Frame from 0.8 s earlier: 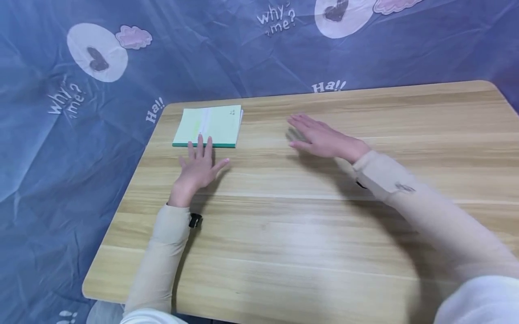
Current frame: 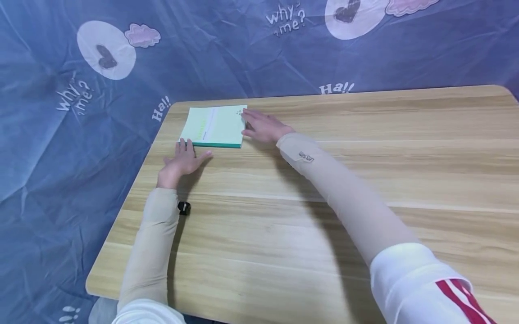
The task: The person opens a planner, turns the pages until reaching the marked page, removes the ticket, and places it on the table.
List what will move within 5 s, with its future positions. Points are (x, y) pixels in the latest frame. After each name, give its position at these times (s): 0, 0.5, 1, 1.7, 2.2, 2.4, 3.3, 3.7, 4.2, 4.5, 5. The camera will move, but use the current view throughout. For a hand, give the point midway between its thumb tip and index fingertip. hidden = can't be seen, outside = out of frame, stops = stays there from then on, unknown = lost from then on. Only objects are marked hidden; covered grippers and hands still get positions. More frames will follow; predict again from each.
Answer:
light green notebook: (214, 126) (214, 128) (219, 128) (241, 132) (262, 136) (273, 139) (305, 146) (317, 154) (327, 162) stops
left hand: (202, 144) (201, 145) (204, 145) (222, 145) (242, 144) unknown
right hand: (245, 122) (243, 126) (248, 129) (276, 141) (301, 156) (312, 163) (343, 187) (350, 204) (357, 220) (358, 223) (358, 195)

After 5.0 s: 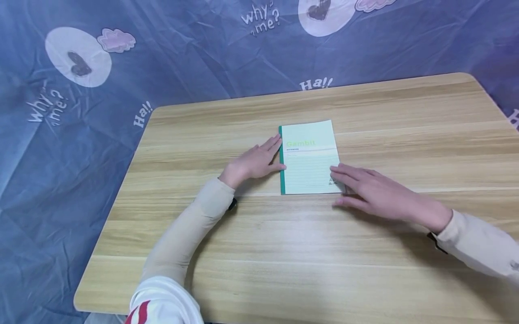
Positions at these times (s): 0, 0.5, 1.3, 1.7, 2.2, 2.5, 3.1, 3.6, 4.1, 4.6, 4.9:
light green notebook: (310, 157) (310, 157) (310, 156) (310, 154) (306, 155) (301, 156) (283, 155) stops
left hand: (289, 152) (288, 182) unknown
right hand: (339, 188) (337, 146) (336, 139) (334, 125) (310, 126) (290, 138) (276, 168) unknown

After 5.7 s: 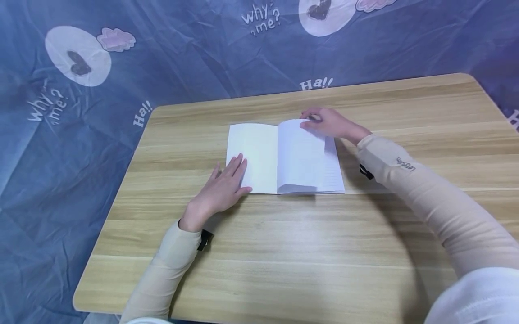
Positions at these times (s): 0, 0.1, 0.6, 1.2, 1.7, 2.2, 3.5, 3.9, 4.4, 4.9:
right hand: (307, 120) (310, 117) (320, 127) (325, 142) (306, 133) (275, 142) (274, 174) (280, 160) (298, 131) (299, 122)

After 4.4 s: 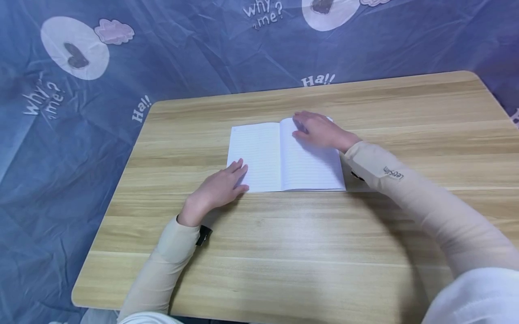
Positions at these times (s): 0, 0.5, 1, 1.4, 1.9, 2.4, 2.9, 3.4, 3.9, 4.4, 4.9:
right hand: (300, 127) (301, 119) (309, 117) (326, 117) (334, 139) (334, 152) (320, 133) (291, 134) (278, 163) (280, 170) (282, 166)

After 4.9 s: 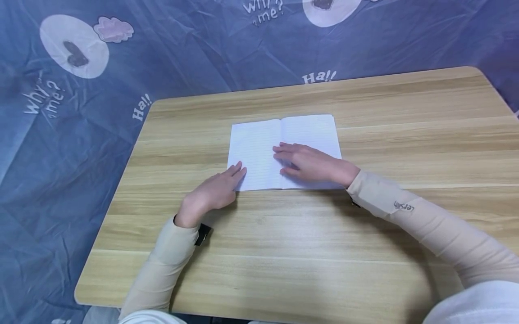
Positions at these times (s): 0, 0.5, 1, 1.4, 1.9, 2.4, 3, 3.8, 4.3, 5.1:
right hand: (283, 164) (295, 140) (312, 119) (314, 115) (325, 113) (334, 128) (334, 134) (293, 137) (278, 160) (275, 174)

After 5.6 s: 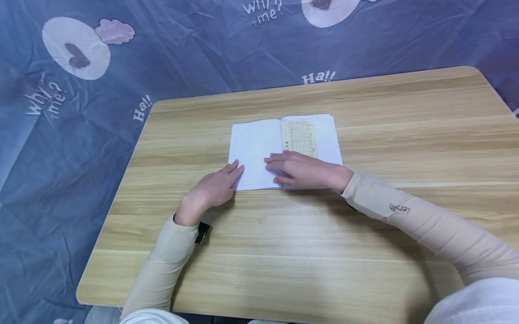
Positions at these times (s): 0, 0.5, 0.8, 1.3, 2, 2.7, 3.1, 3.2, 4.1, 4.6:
pale yellow paper ticket: (300, 146) (300, 146) (300, 146) (302, 148) (309, 144) (353, 145) (375, 143) stops
right hand: (275, 173) (292, 137) (314, 117) (316, 119) (324, 116) (367, 113) (392, 111) (394, 110) (368, 121) (334, 174)

